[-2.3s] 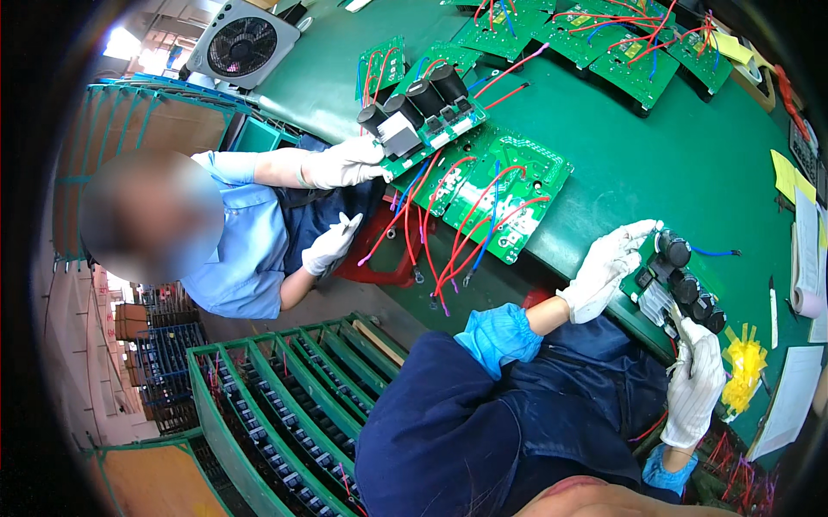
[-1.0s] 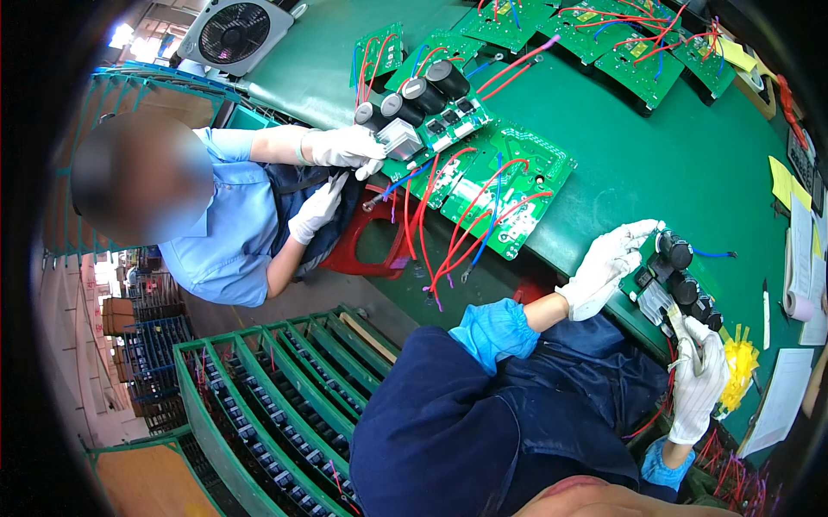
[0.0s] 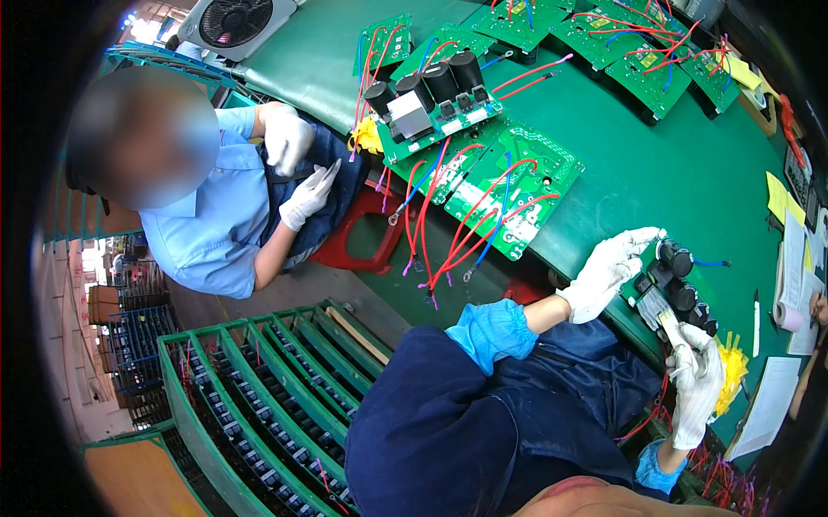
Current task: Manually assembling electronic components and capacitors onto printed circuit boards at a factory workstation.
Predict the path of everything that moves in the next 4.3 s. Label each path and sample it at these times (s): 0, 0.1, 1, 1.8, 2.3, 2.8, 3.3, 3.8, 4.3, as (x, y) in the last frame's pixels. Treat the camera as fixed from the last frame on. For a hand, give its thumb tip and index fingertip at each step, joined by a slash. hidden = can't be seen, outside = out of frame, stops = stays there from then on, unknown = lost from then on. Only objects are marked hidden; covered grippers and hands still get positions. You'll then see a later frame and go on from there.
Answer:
green circuit board with four black capacitors and heatsink: (433, 109) (433, 109) (433, 109) (433, 109) (433, 109) (419, 109) (481, 113) (597, 161) (610, 181)
small flat brush with pale handle: (678, 341) (678, 341) (701, 330) (699, 318) (697, 314) (698, 318) (700, 320) (706, 338) (687, 347)
left hand: (646, 268)/(657, 231) (647, 265)/(655, 232) (634, 276)/(656, 245) (329, 182)/(336, 158) (386, 122)/(415, 114) (367, 145)/(386, 127) (393, 169)/(402, 132) (485, 187)/(485, 150) (503, 211)/(508, 168)
right hand: (681, 347)/(683, 332) (685, 346)/(690, 328) (713, 345)/(717, 328) (720, 328)/(728, 303) (715, 324)/(721, 300) (716, 327)/(723, 304) (717, 334)/(727, 310) (719, 356)/(730, 332) (717, 353)/(722, 329)

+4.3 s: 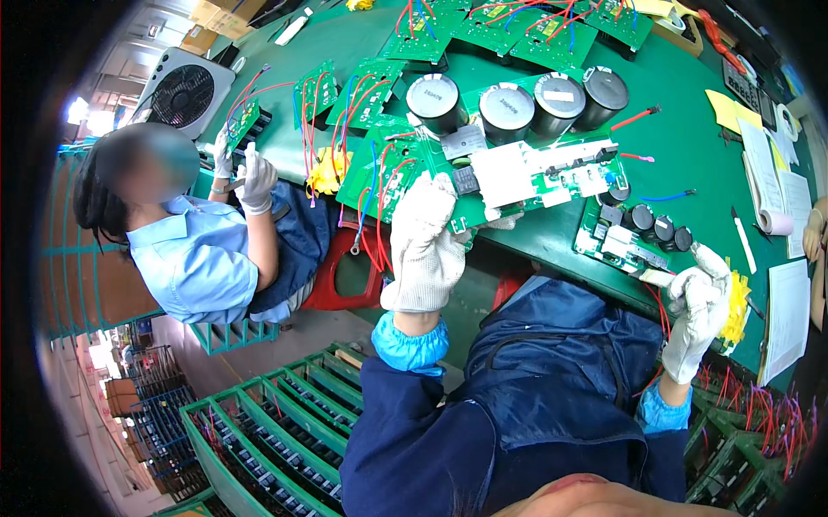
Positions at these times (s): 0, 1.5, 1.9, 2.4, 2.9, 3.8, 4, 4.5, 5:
green circuit board with four black capacitors and heatsink: (520, 147) (575, 199) (577, 201) (578, 195) (575, 190) stops
small flat brush with pale handle: (665, 280) (617, 291) stops
left hand: (431, 206)/(430, 169) (502, 220)/(506, 206) (507, 225)/(512, 209) (491, 221)/(499, 198) (470, 208)/(503, 202) (465, 202)/(497, 196) (491, 204)/(527, 204) (486, 194)/(522, 195) (484, 197)/(520, 194)
right hand: (697, 275)/(697, 250) (660, 243)/(643, 227) (656, 247)/(642, 226) (658, 251)/(644, 230) stops

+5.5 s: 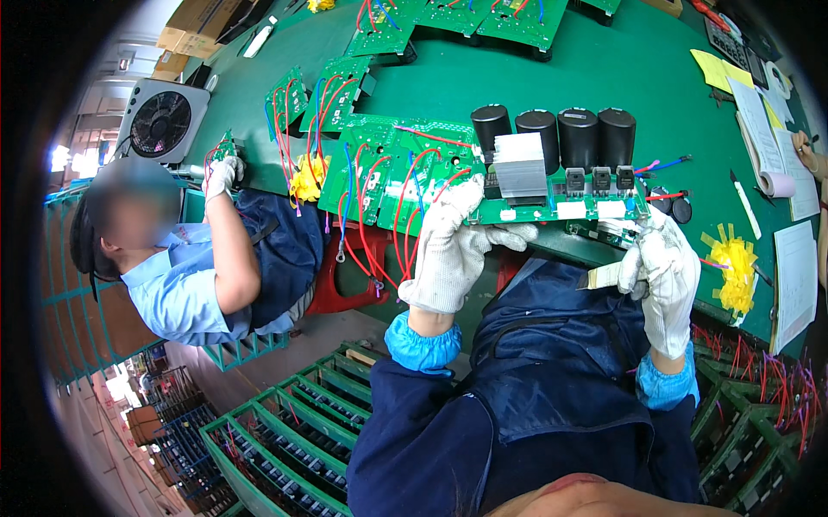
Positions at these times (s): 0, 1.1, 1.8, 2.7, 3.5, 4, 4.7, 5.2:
green circuit board with four black capacitors and heatsink: (554, 169) (550, 177) (389, 146) (377, 143) (379, 136) stops
small flat brush with pale handle: (611, 274) (608, 280) (624, 274) (626, 264) (630, 261) (675, 253) (673, 276) (647, 283)
left hand: (464, 188)/(504, 187) (445, 194)/(472, 174) (325, 207)/(330, 180) (341, 202)/(362, 200) (523, 222)/(527, 207) (582, 216)/(568, 178) (596, 204)/(583, 157) (598, 200)/(583, 152)
right hand: (654, 228)/(635, 203) (621, 268)/(620, 234) (649, 247)/(630, 226) (654, 235)/(637, 214) (663, 235)/(643, 214) (715, 254)/(713, 216) (680, 267)/(676, 245) (639, 281)/(641, 251)

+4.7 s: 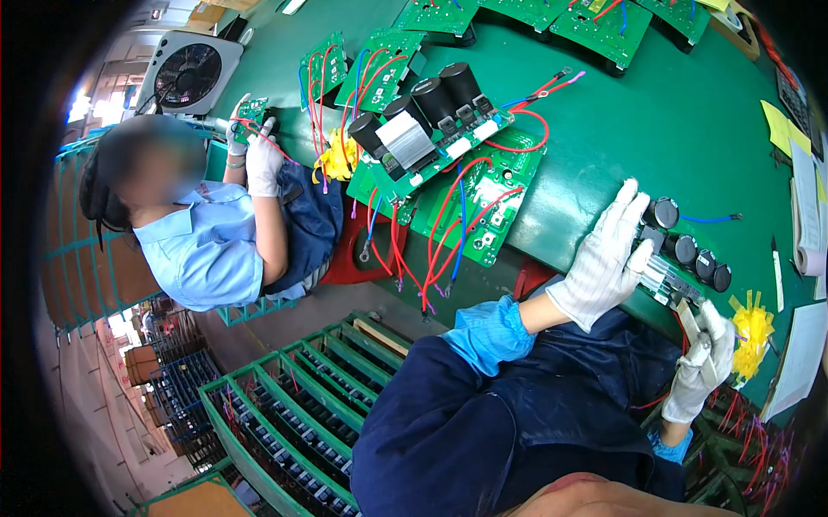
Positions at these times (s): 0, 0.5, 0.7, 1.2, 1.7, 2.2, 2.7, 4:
small flat brush with pale handle: (696, 339) (670, 338) (685, 336) (671, 335) (670, 344) (663, 347) (662, 347) (670, 331)
left hand: (641, 246)/(640, 195) (644, 243)/(641, 190) (655, 249)/(652, 187) (668, 265)/(673, 201) (670, 267)/(676, 204) (670, 269)/(674, 206) (670, 267)/(675, 205) (670, 260)/(673, 201)
right hand: (704, 332)/(707, 308) (663, 334)/(672, 304) (685, 333)/(684, 308) (672, 330)/(669, 307) (668, 332)/(671, 310) (659, 334)/(662, 316) (658, 333)/(663, 314) (669, 321)/(672, 296)

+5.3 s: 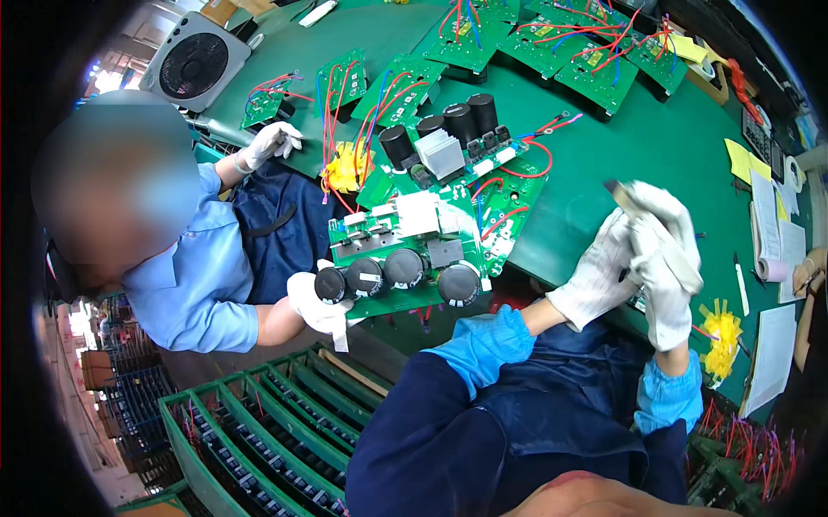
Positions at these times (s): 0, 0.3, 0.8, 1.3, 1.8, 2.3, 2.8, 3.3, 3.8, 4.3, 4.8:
small flat brush with pale handle: (649, 229) (559, 156) (534, 154) (578, 216) (539, 167) (577, 235) (584, 244) (580, 246) (582, 246) (582, 251) (577, 252)
right hand: (640, 227)/(644, 188) (579, 141)/(548, 140) (541, 153)/(526, 139) (594, 228)/(578, 198) (552, 185)/(540, 148) (589, 259)/(577, 219) (591, 263)/(590, 229) (573, 263)/(591, 216) (574, 255)/(606, 207) (575, 269)/(588, 228) (574, 264)/(572, 227)

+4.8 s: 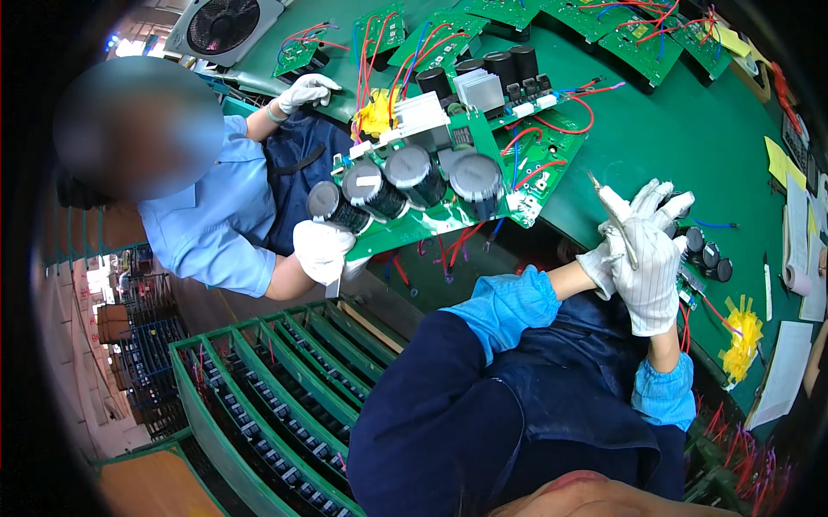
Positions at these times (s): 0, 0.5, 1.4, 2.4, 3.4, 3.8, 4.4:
green circuit board with four black capacitors and heatsink: (488, 87) (488, 87) (488, 87) (535, 47) (785, 256) (778, 267) (780, 262)
small flat brush with pale handle: (613, 217) (613, 215) (636, 166) hidden hidden hidden hidden
left hand: (678, 250)/(686, 199) (675, 253)/(680, 194) (676, 230)/(686, 190) (683, 250)/(683, 204) stops
right hand: (609, 229)/(611, 190) (598, 260)/(600, 222) (639, 189)/(633, 146) (578, 27)/(585, 34) (785, 269)/(798, 275) (799, 266)/(810, 262) (747, 241)/(753, 225)

